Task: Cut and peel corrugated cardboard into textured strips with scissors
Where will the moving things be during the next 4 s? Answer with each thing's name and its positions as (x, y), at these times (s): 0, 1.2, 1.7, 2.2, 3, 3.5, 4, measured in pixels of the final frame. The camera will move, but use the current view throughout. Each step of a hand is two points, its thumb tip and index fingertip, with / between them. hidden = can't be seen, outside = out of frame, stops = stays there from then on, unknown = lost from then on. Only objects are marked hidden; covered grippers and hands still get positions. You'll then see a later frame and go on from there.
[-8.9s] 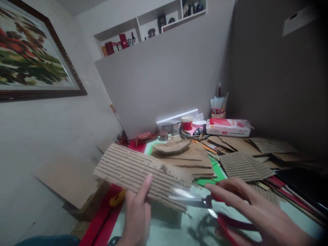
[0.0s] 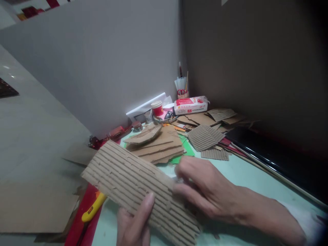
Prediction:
long corrugated cardboard strip: (139, 188) (150, 192) (134, 154) (144, 192) (152, 195) outside outside
red-handled scissors: (187, 181) (187, 181) (187, 181) (187, 181) (278, 170) hidden outside
left hand: (149, 194)/(144, 192) (141, 187)/(139, 181) (151, 187)/(147, 173) (122, 194)/(108, 169) (136, 235)/(150, 214) outside outside
right hand: (174, 181)/(183, 186) (181, 159)/(189, 167) (186, 147)/(184, 145) (192, 164)/(183, 167) outside/(315, 182) unknown

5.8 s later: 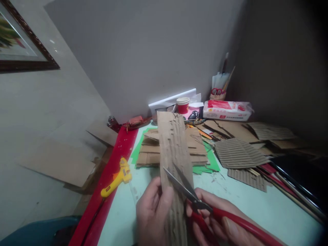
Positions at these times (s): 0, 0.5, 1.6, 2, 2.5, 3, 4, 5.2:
long corrugated cardboard strip: (175, 176) (172, 175) (189, 183) (182, 185) (206, 196) (208, 202) (204, 212) (206, 217)
red-handled scissors: (201, 206) (201, 209) (231, 167) (207, 195) hidden hidden (229, 188) (229, 188)
left hand: (179, 181)/(178, 187) (174, 181)/(173, 184) (182, 187)/(181, 186) (171, 184)/(172, 179) (188, 194)/(187, 192) (175, 193)/(185, 193) (170, 199)/(180, 225) (165, 194)/(176, 201)
right hand: (186, 201)/(185, 214) (187, 203)/(185, 218) (240, 167)/(218, 177) (202, 194)/(201, 193) (207, 203)/(191, 192) (199, 208)/(193, 193) (205, 228)/(185, 194) (212, 242)/(181, 194)

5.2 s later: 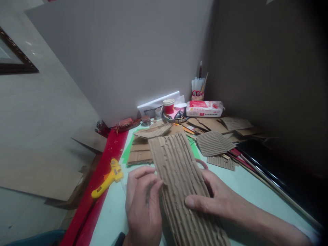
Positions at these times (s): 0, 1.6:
long corrugated cardboard strip: (184, 190) (146, 187)
left hand: (152, 180)/(161, 182) (133, 154)/(136, 155)
right hand: (185, 202)/(166, 178) outside

